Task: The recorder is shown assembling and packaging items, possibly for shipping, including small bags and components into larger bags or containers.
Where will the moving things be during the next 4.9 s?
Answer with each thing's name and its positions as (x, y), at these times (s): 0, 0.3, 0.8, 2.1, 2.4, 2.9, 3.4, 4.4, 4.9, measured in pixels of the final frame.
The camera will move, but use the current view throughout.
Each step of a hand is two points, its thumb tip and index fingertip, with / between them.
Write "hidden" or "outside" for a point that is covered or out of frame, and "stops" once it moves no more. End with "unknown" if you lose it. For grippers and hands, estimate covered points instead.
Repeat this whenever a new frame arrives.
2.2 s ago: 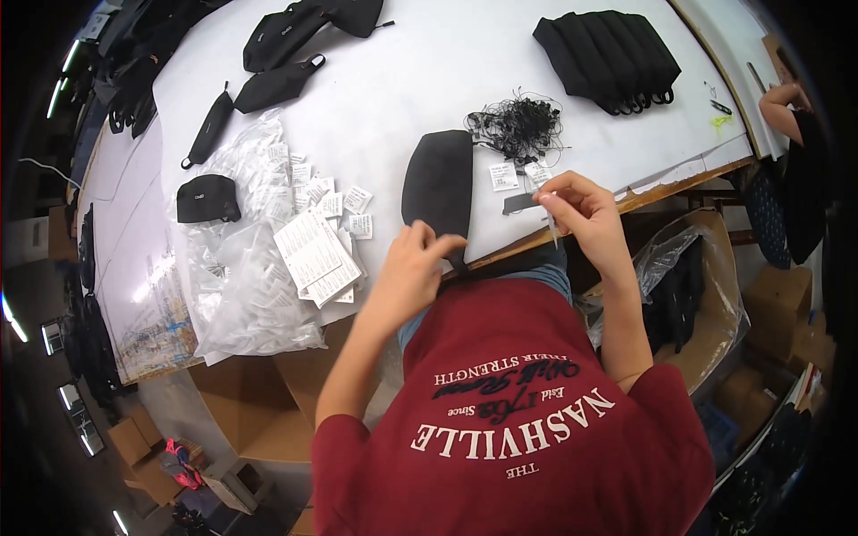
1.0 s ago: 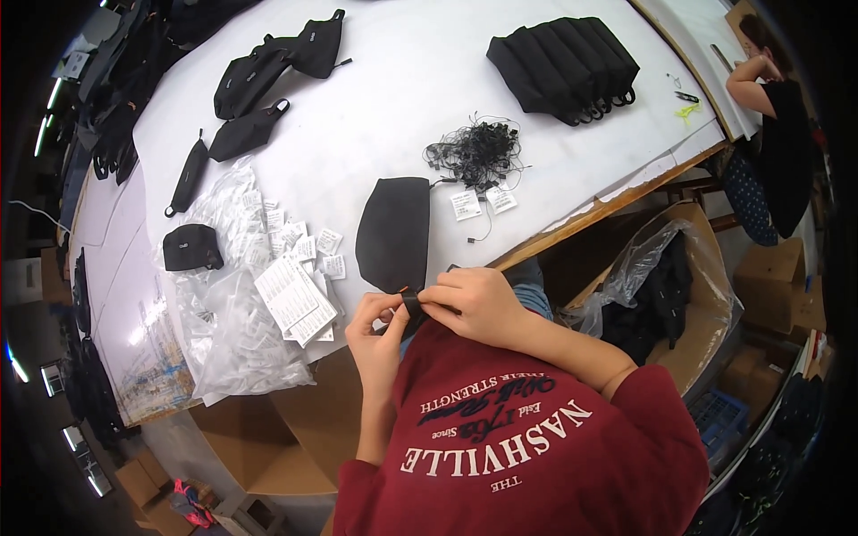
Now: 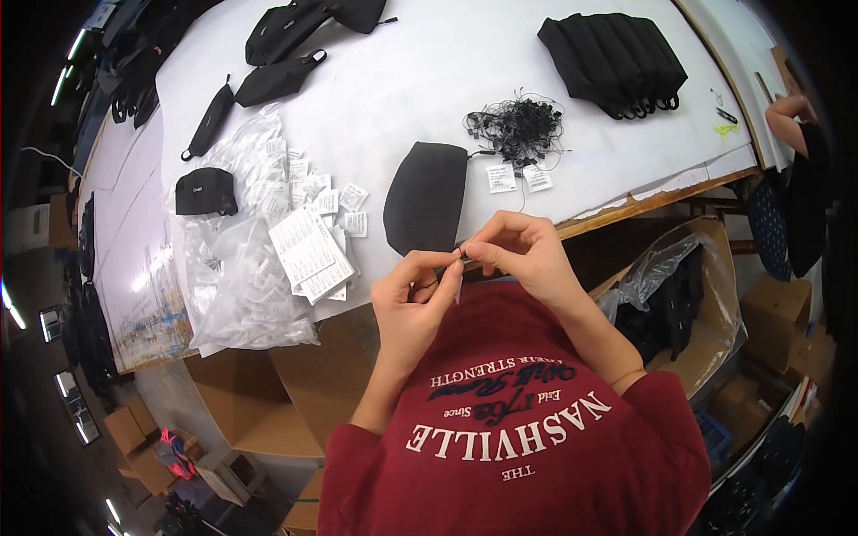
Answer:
black zippered pouch: (426, 198) (426, 198) (456, 212) (447, 201) (447, 200) (447, 213) (464, 226) (491, 249) (491, 259)
black and white hang tag set: (463, 268) (468, 254) (517, 228) (541, 243) (543, 237) (555, 225) (649, 188) hidden hidden
left hand: (455, 265)/(453, 261) (459, 273)/(458, 269) (425, 209)/(473, 189) (412, 212)/(416, 198) (421, 209)/(419, 196) (419, 223)/(416, 211) (431, 244)/(431, 230) (491, 275)/(491, 263) (499, 187)/(490, 168)
right hand: (473, 247)/(472, 249) (472, 258)/(479, 262) (529, 209)/(533, 216) (599, 203)/(562, 166) (556, 220)/(541, 184) (544, 232)/(570, 203) (646, 188)/(645, 187) (507, 268)/(517, 255) (530, 288)/(538, 273)

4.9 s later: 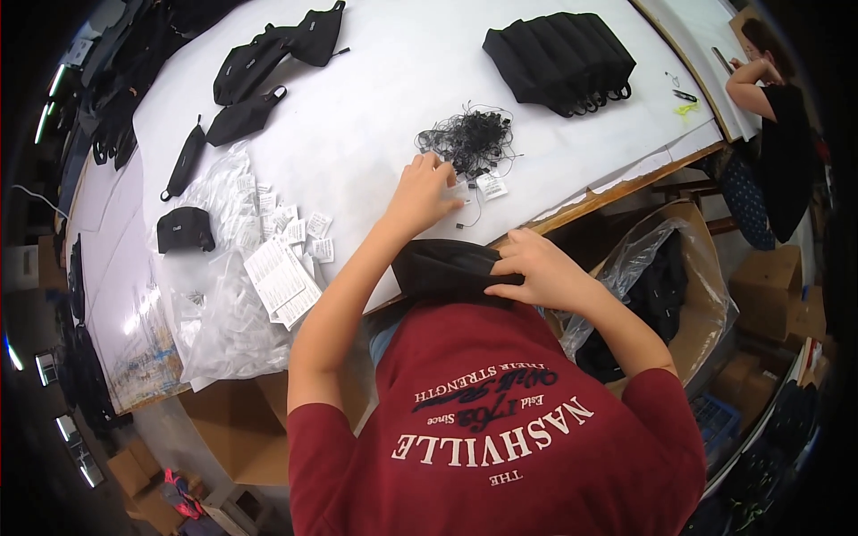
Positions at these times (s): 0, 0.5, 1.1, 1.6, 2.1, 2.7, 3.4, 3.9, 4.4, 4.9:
black zippered pouch: (448, 268) (431, 216) (393, 239) (381, 239) (340, 223) (371, 228) (410, 250) (504, 151) (620, 47) (619, 40)
left hand: (458, 199)/(448, 182) (420, 225)/(394, 194) (405, 252)/(407, 225) (397, 234)/(411, 216) (335, 194)/(357, 193) (366, 239)/(385, 219) (383, 260)/(379, 248) (351, 258)/(367, 247) (261, 283)/(231, 279) (273, 281)/(242, 277)
right hand: (495, 293)/(501, 278) (487, 247)/(489, 232) (442, 224)/(435, 194) (431, 227)/(425, 214) (422, 288)/(415, 274) (428, 257)/(431, 203) (460, 234)/(462, 218) (563, 150)/(561, 144) (642, 55)/(641, 60) (631, 57)/(636, 59)

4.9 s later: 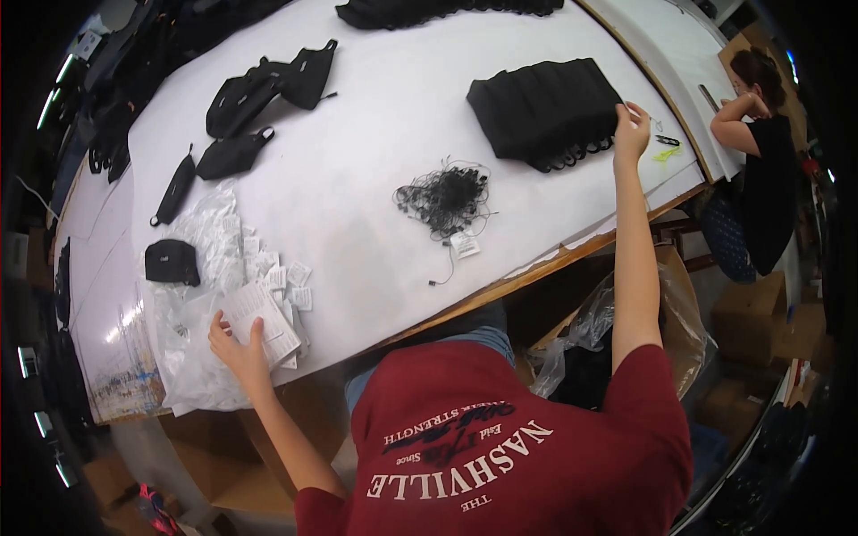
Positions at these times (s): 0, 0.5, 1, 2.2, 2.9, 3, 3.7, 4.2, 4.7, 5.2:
black zippered pouch: (231, 155) (231, 155) (231, 155) (231, 155) (231, 155) (231, 155) (231, 155) (231, 155) (240, 164) (326, 236)
black and white hang tag set: (251, 320) (255, 311) (327, 311) (371, 309) (355, 319) (367, 325) (351, 325) (363, 299) (418, 293) (402, 291)
black tag string: hidden hidden hidden (383, 288) (366, 293) (373, 299) (364, 297) (380, 276) (437, 280) (353, 272)
left hand: (254, 323)/(225, 316) (250, 317)/(243, 305) (316, 308)/(311, 287) (372, 305)/(362, 289) (364, 309)/(361, 299) (360, 311)/(363, 304) (254, 261)/(249, 260) (216, 209)/(209, 212) (282, 163)/(276, 150) (347, 284)/(342, 279)
right hand: (613, 106)/(618, 107) (426, 228)/(430, 222) (421, 217)/(426, 216) (388, 293)/(391, 290) (375, 297)/(376, 291) (379, 301)/(380, 294) (379, 309)/(386, 311) (391, 287)/(394, 290) (441, 293)/(443, 294) (366, 277)/(367, 271)

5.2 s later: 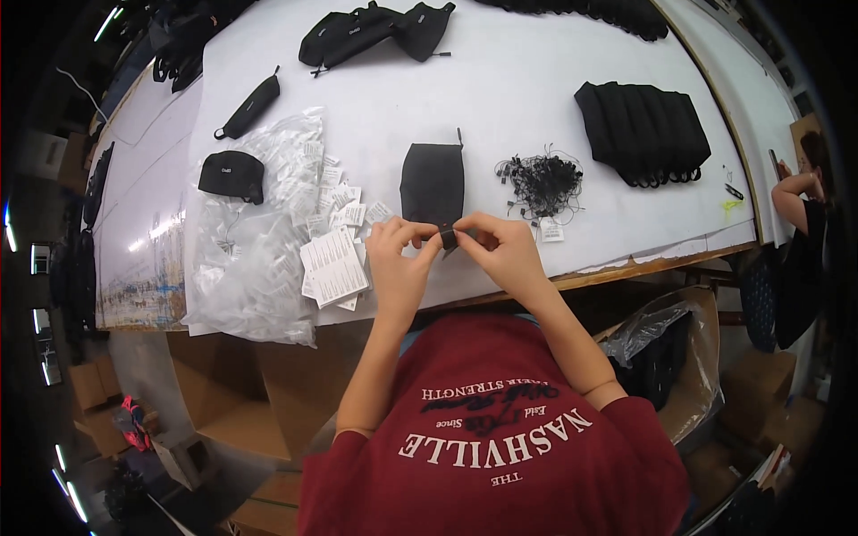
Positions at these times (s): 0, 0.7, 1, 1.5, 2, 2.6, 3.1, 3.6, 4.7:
black zippered pouch: (433, 185) (441, 201) (441, 201) (441, 201) (441, 201) (464, 213) (456, 213) (458, 205) (485, 260)
black and white hang tag set: (498, 259) (482, 248) (488, 263) (486, 267) (481, 267) (524, 259) (533, 226) (533, 229) (558, 200)
black tag string: (448, 229) (463, 245) (477, 257) (470, 250) (475, 265) (529, 246) (545, 231) (518, 217) (547, 248)
left hand: (438, 239)/(433, 233) (444, 257)/(442, 250) (465, 261)/(466, 256) (464, 259)/(463, 254) (471, 270)/(472, 268) (458, 202)/(492, 192) (439, 218)/(441, 202) (436, 210)/(435, 200) (466, 275)/(466, 261)
right hand: (461, 237)/(462, 232) (500, 239)/(500, 237) (489, 243)/(487, 247) (479, 246)/(475, 247) (486, 259)/(479, 261) (544, 239)/(539, 250) (567, 241)/(567, 232) (548, 246)/(531, 225) (572, 230)/(561, 219)

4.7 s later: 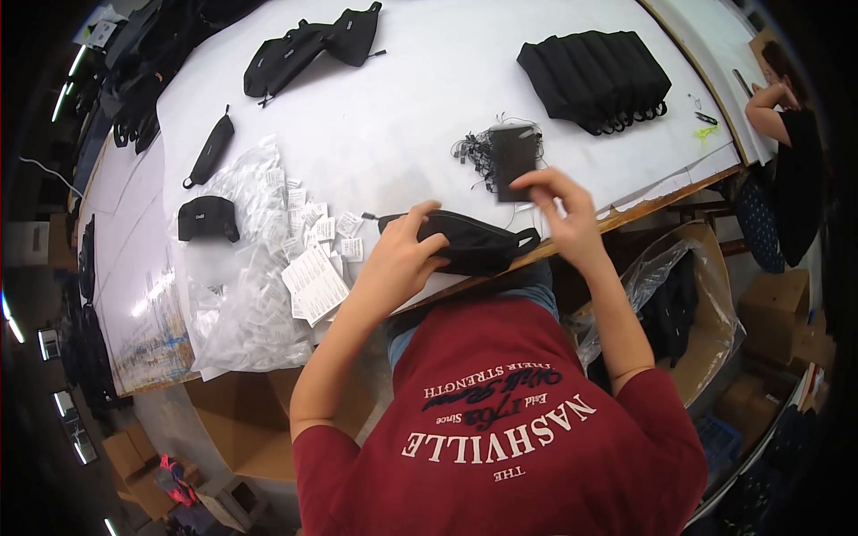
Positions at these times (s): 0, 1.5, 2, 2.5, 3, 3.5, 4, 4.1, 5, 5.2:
black zippered pouch: (456, 241) (429, 252) (427, 227) (382, 219) (380, 220) (438, 238) (401, 225) (392, 224) (422, 214) (433, 220)
left hand: (442, 261)/(438, 247) (356, 218)/(341, 211) (412, 235)/(377, 201) (395, 225)/(382, 209) (386, 225)/(373, 209) (459, 253)/(450, 229) (403, 223)/(406, 213) (390, 221)/(396, 211) (377, 227)/(375, 210) (394, 232)/(383, 211)
right hand: (537, 191)/(523, 182) (478, 271)/(488, 262) (477, 251)/(485, 240) (448, 248)/(456, 233) (489, 230)/(483, 221) (480, 190)/(476, 172) (473, 258)/(465, 251) (473, 273)/(465, 267) (474, 229)/(470, 212) (486, 215)/(482, 204)

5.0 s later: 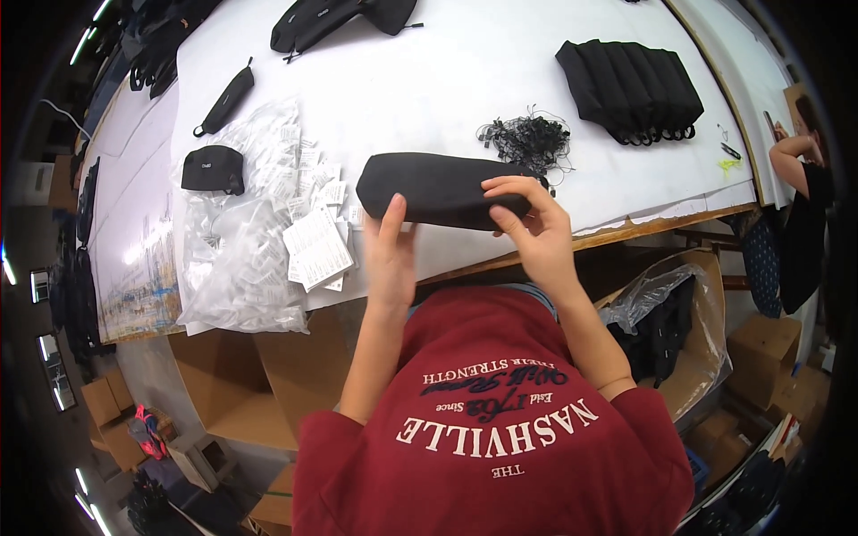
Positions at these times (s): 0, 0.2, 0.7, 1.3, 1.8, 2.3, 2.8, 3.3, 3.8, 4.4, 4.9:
black zippered pouch: (442, 190) (452, 198) (464, 214) (462, 193) (460, 220) (462, 226) (470, 242) (545, 229) (731, 93) (680, 83) (688, 84)
left hand: (391, 197)/(392, 180) (409, 204)/(400, 181) (417, 208)/(409, 206) (512, 284)/(516, 238) (442, 231)/(452, 208) (444, 229)/(448, 206) (442, 229)/(443, 213) (448, 221)/(452, 194) (451, 223)/(455, 205) (456, 214)/(460, 204) (600, 85)/(581, 90)
right hand: (492, 214)/(491, 196) (507, 202)/(503, 190) (511, 194)/(512, 188) (511, 177)/(512, 175) (498, 194)/(491, 198) (492, 217)/(483, 203) (510, 209)/(513, 207) (575, 216)/(558, 192) (719, 110)/(737, 105) (684, 94)/(681, 103) (684, 97)/(690, 110)

